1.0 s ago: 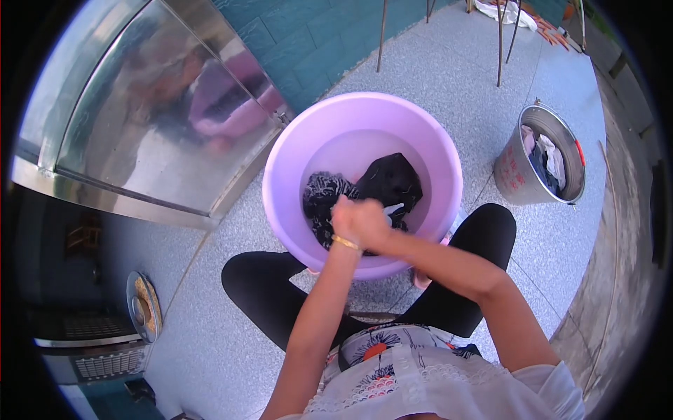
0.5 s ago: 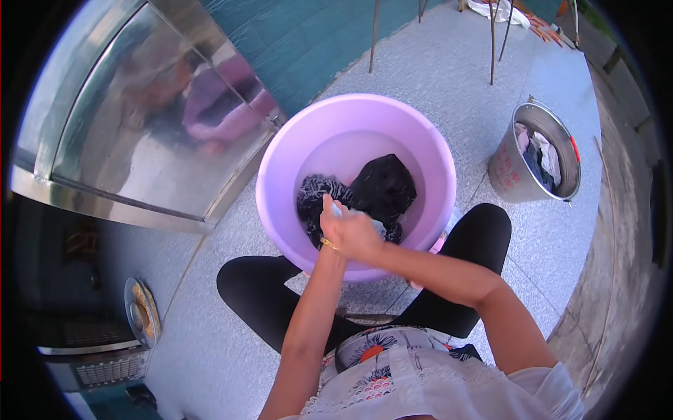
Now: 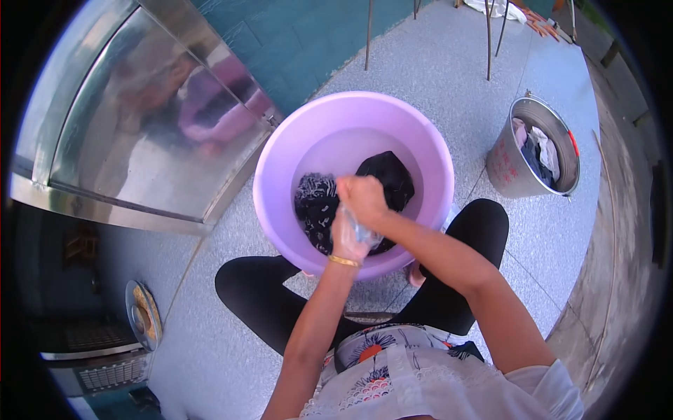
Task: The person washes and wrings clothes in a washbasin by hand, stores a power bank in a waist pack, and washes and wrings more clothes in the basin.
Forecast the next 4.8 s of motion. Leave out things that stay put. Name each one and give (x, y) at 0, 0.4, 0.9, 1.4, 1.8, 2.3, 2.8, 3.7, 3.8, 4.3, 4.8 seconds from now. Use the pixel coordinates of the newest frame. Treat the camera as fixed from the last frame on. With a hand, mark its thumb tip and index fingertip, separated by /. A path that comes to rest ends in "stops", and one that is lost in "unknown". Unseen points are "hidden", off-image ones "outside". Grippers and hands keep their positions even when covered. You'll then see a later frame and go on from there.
small light blue-gray garment: (360, 228) (358, 226) (360, 228) (363, 228) (348, 221) (343, 207) (353, 213) (373, 225) (366, 237) (360, 237) (374, 225)
left hand: (342, 199)/(352, 202) (341, 200)/(352, 200) (341, 197)/(356, 193) (344, 199)/(365, 207) (330, 195)/(341, 193) (318, 206)/(316, 202) (329, 198)/(328, 204) (318, 208)/(334, 216) (343, 209)/(356, 203) (340, 205)/(352, 202) (322, 216)/(332, 214)
right hand: (338, 192)/(343, 198) (338, 190)/(345, 196) (342, 187)/(349, 192) (344, 173)/(355, 182) (364, 171)/(366, 193) (353, 183)/(355, 186) (355, 183)/(353, 170) (329, 209)/(339, 212) (338, 194)/(347, 198) (335, 198)/(344, 202) (325, 217)/(336, 221)

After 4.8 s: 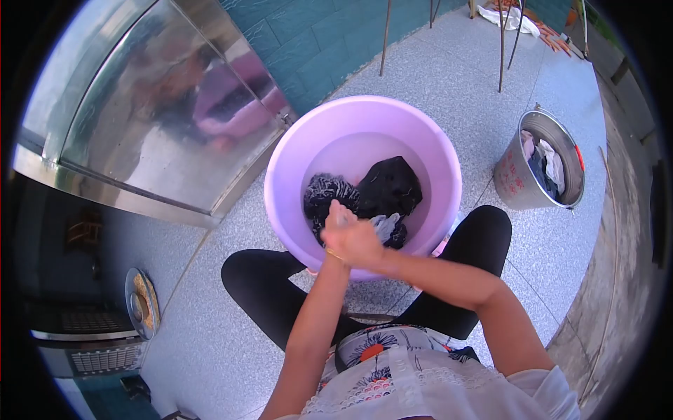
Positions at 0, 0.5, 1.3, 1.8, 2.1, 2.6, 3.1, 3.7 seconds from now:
small light blue-gray garment: (383, 226) (391, 228) (368, 229) (372, 226) (377, 221) (376, 222) (377, 215) (378, 206)
left hand: (332, 213)/(343, 213) (343, 209)/(356, 209) (335, 206)/(344, 207) (344, 208)/(352, 206) (349, 209)/(363, 205) (343, 209)/(363, 206) unknown
right hand: (336, 215)/(346, 220) (336, 225)/(340, 224) (486, 162)/(486, 168) (455, 238)/(455, 236) (445, 241)/(445, 236) (463, 224)/(462, 221) (474, 212)/(464, 222) (469, 137)/(457, 148)

